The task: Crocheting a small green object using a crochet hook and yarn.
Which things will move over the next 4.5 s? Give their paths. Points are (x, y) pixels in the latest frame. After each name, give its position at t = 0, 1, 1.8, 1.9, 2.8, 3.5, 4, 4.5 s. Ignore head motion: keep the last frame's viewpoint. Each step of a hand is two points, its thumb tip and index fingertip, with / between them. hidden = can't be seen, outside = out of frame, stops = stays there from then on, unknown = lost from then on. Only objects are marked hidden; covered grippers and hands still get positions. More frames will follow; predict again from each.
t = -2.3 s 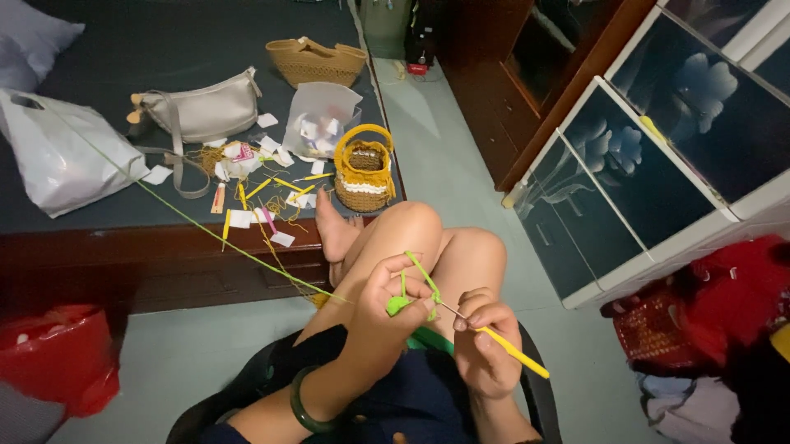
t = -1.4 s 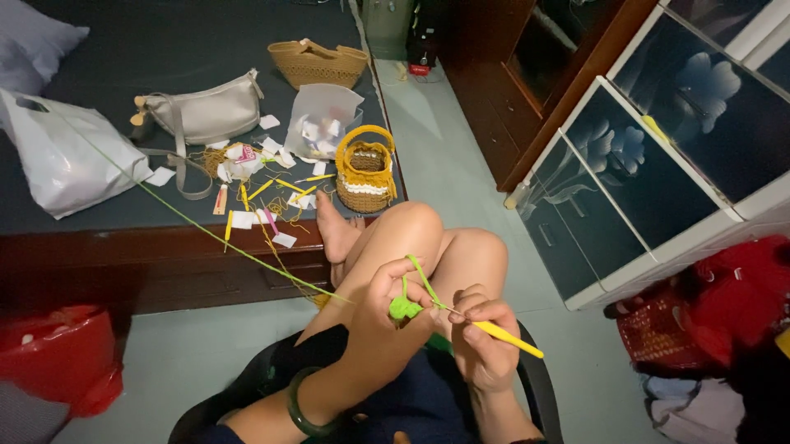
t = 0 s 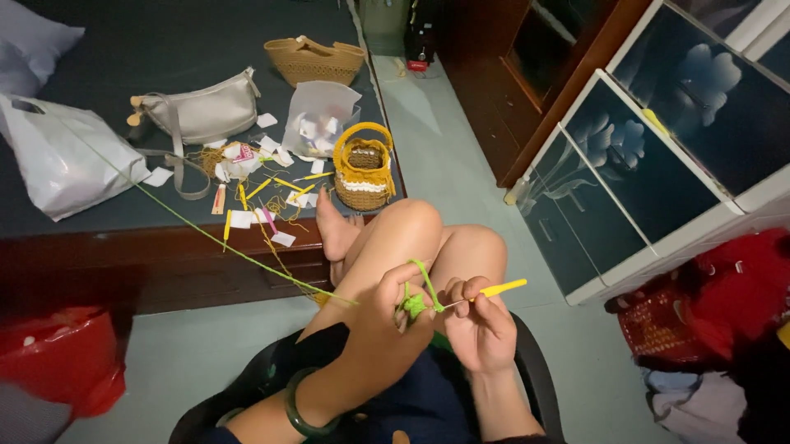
yellow-handled crochet hook: (486, 292) (494, 306) (498, 319) (499, 319) (498, 323) (498, 313) (503, 317) (509, 310)
left hand: (428, 309)/(426, 273) (427, 301)/(415, 262) (453, 315)/(438, 260) (453, 318)/(441, 264) (448, 315)/(415, 247) (447, 314)/(419, 252) (432, 302)/(406, 244) (433, 308)/(413, 247)
right hand: (478, 294)/(468, 301) (481, 304)/(467, 304) (487, 325)/(479, 308) (487, 323)/(481, 308) (484, 326)/(474, 309) (489, 319)/(477, 305) (493, 319)/(479, 306) (505, 315)/(488, 304)

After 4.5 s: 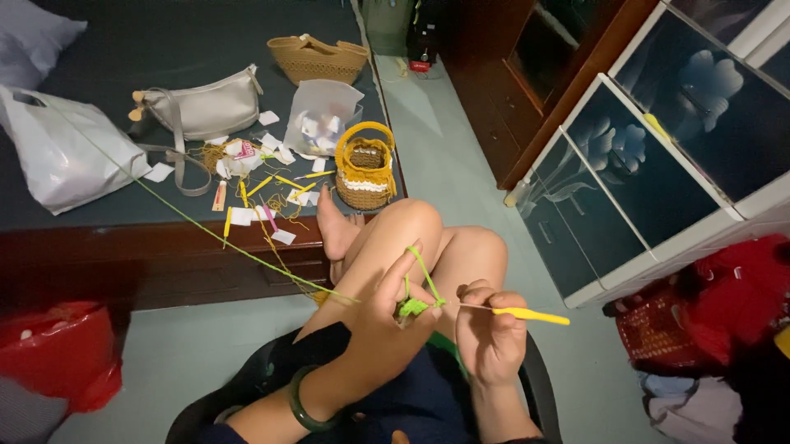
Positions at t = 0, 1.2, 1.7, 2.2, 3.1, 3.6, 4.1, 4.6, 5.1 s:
yellow-handled crochet hook: (511, 312) (506, 308) (509, 309) (504, 307) (489, 351) (487, 351) (483, 357) (474, 352) (470, 363)
small green crochet piece with yarn: (413, 307) (413, 309) (413, 310) (411, 308) (410, 300) (418, 299) (411, 299) (440, 315) (445, 331)
left hand: (435, 308)/(416, 247) (441, 309)/(403, 232) (443, 310)/(401, 232) (437, 313)/(409, 232) (443, 304)/(403, 234) (444, 311)/(413, 237) (438, 303)/(405, 234) (434, 299)/(410, 230) (454, 308)/(427, 242)
right hand: (507, 316)/(491, 305) (499, 309)/(483, 302) (494, 313)/(482, 305) (493, 311)/(478, 304) (463, 338)/(465, 329) (464, 335)/(460, 332) (456, 331)/(452, 330) (452, 331)/(447, 320) (455, 342)/(455, 334)

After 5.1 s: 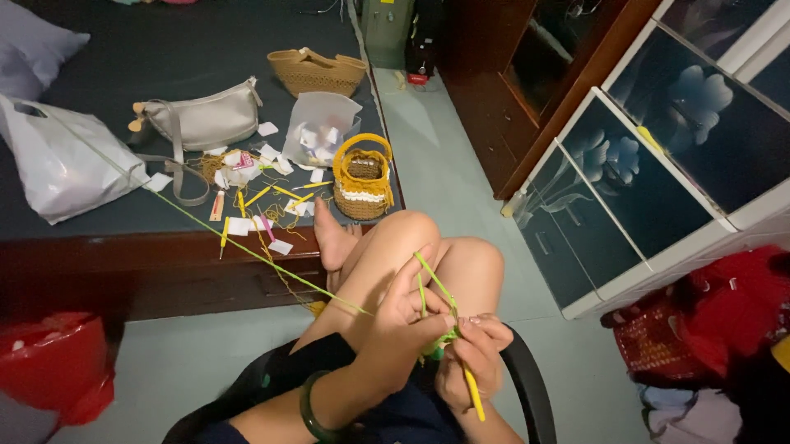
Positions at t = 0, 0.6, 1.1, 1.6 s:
yellow-handled crochet hook: (468, 372) (490, 354) (490, 346) (490, 341)
small green crochet piece with yarn: (443, 340) (449, 329) (447, 326) (438, 323)
left hand: (452, 317)/(425, 251) (445, 313)/(421, 240) (445, 308)/(420, 239) (433, 306)/(414, 235)
right hand: (454, 351)/(454, 343) (495, 356)/(469, 346) (469, 343)/(475, 335) (472, 342)/(476, 335)

